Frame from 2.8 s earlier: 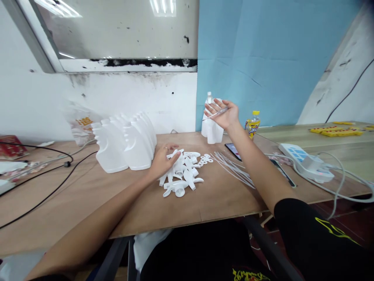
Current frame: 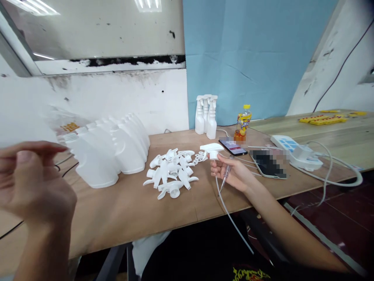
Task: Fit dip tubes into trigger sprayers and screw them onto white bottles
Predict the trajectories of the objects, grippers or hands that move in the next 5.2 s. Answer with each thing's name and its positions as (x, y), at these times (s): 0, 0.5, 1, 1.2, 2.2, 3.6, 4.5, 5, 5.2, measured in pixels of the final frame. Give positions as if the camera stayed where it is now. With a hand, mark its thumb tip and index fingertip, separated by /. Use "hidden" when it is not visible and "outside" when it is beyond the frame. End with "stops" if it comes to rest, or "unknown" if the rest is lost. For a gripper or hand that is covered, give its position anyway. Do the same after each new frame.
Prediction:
clear-handled screwdriver: (225, 177) (224, 179) (228, 183) (223, 198) (222, 180) (214, 183) (212, 148) (222, 111) (224, 109)
white trigger sprayer: (212, 150) (211, 151) (204, 155) (189, 182) (181, 191) (178, 193) hidden hidden hidden
translucent dip tube: (229, 215) (229, 215) (239, 215) (241, 226) hidden hidden hidden hidden hidden
right hand: (217, 156)/(218, 160) (216, 157)/(216, 162) (211, 164)/(219, 169) (200, 186)/(210, 194) (207, 174)/(203, 185) (198, 177)/(194, 184) (201, 148)/(199, 151) (222, 98)/(219, 106) (225, 96)/(220, 101)

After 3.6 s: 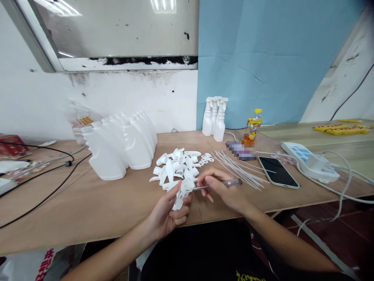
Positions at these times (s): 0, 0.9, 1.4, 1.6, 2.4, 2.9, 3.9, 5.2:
clear-handled screwdriver: (221, 185) (220, 150) (232, 113) (234, 112) (222, 158) (226, 170) hidden (252, 155)
white plastic bottle: (219, 130) (219, 130) (219, 130) (218, 131) (206, 199) (190, 213) (201, 190) (136, 158)
white trigger sprayer: (224, 101) (224, 101) (224, 101) (221, 103) (196, 144) (219, 134) (231, 131) (254, 128)
left hand: (182, 182)/(184, 200) (182, 181)/(191, 177) (186, 186)/(199, 183) (188, 189)/(201, 191) (189, 193)/(199, 188) (187, 188)/(206, 193) (181, 187)/(188, 179) (129, 171)/(125, 164)
right hand: (205, 177)/(201, 184) (208, 149)/(206, 152) (233, 100)/(228, 108) (236, 99)/(230, 103) (219, 143)/(219, 147) (216, 150)/(218, 155) (231, 140)/(222, 143) (243, 141)/(243, 135)

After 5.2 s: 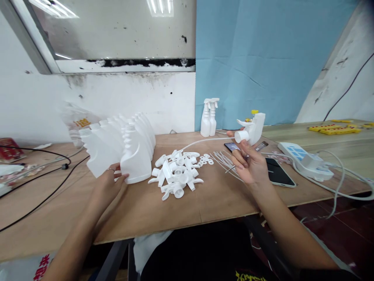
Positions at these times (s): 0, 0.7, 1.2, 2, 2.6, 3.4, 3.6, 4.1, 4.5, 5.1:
clear-handled screwdriver: (250, 155) (247, 156) (245, 157) (199, 192) (229, 140) (216, 188) (217, 197) (219, 189) (216, 188) (220, 190)
white trigger sprayer: (251, 129) (246, 131) (243, 131) (174, 199) (171, 190) (177, 198) (178, 198) (179, 206) (175, 201) (180, 207)
translucent dip tube: (202, 141) (209, 145) (216, 152) (267, 236) (259, 168) hidden hidden hidden hidden hidden
left hand: (128, 173)/(124, 166) (138, 177)/(138, 171) (144, 183)/(147, 167) (186, 210)/(182, 198) (175, 179)/(178, 187) (175, 183)/(180, 196) (177, 183)/(182, 196) (182, 189)/(181, 201) (176, 185)/(178, 207) (181, 189)/(181, 202)
right hand: (241, 141)/(241, 135) (238, 142)/(236, 137) (237, 141)/(234, 143) (186, 208)/(181, 190) (224, 142)/(222, 140) (207, 187)/(202, 190) (202, 198)/(201, 196) (207, 180)/(211, 194) (207, 183)/(204, 189) (208, 180)/(210, 194)

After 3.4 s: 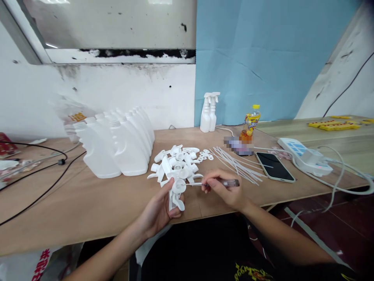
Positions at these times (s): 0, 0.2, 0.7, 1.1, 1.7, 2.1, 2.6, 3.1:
clear-handled screwdriver: (217, 183) (218, 193) (220, 185) (217, 184) (221, 186) (219, 188) (215, 210) (229, 182)
white trigger sprayer: (177, 194) (178, 194) (179, 202) (175, 197) (180, 203) (175, 196) (176, 196) (174, 177)
left hand: (175, 179)/(180, 192) (176, 179)/(182, 192) (182, 185)/(181, 197) (176, 181)/(178, 203) (181, 185)/(181, 198) (178, 181)/(178, 204) (176, 182)/(179, 208) (177, 181)/(177, 176)
right hand: (208, 183)/(203, 186) (203, 194)/(202, 192) (208, 176)/(212, 190) (208, 178)/(204, 185) (209, 176)/(211, 190) (209, 183)/(208, 191) (199, 211)/(193, 208) (210, 177)/(199, 168)

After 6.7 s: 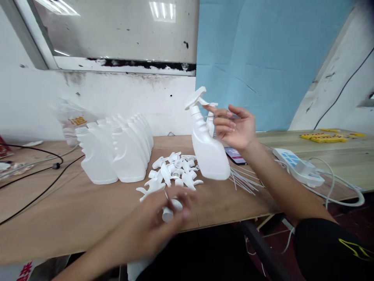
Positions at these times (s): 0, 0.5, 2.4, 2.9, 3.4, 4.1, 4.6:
clear-handled screwdriver: (229, 118) (206, 138) (252, 133) (239, 141) (238, 142) (230, 175) (218, 198)
white plastic bottle: (209, 152) (180, 182) (82, 175) (87, 172) (93, 169) stops
white trigger sprayer: (196, 99) (175, 107) (228, 126) (225, 139) (226, 133) (178, 179) (177, 184)
translucent dip tube: hidden hidden (243, 170) (256, 163) hidden hidden hidden
right hand: (229, 102)/(209, 110) (210, 107)/(176, 124) (233, 128)/(238, 134) (223, 140)/(226, 143) (227, 138)/(227, 135) (230, 160)/(207, 173) (199, 192)/(197, 192)

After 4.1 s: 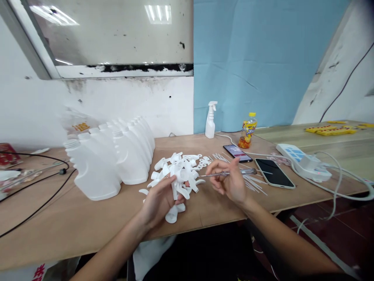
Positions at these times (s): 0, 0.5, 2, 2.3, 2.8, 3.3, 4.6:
clear-handled screwdriver: (231, 173) (220, 197) (219, 201) (228, 196) (228, 143) (227, 112) (246, 173)
white plastic bottle: (210, 126) (210, 126) (210, 126) (210, 126) (210, 126) (210, 126) (196, 237)
white trigger sprayer: (213, 105) (213, 105) (213, 105) (213, 105) (213, 105) (213, 105) (212, 156)
left hand: (179, 175)/(184, 180) (181, 175)/(181, 181) (179, 173)/(180, 190) (181, 178)/(180, 172) (177, 182)/(176, 177) (176, 181)/(176, 170) (205, 229)/(213, 194)
right hand: (229, 158)/(207, 173) (200, 191)/(198, 192) (196, 196)/(194, 193) (207, 181)/(194, 173) (213, 142)/(211, 143) (224, 105)/(217, 106) (218, 173)/(204, 164)

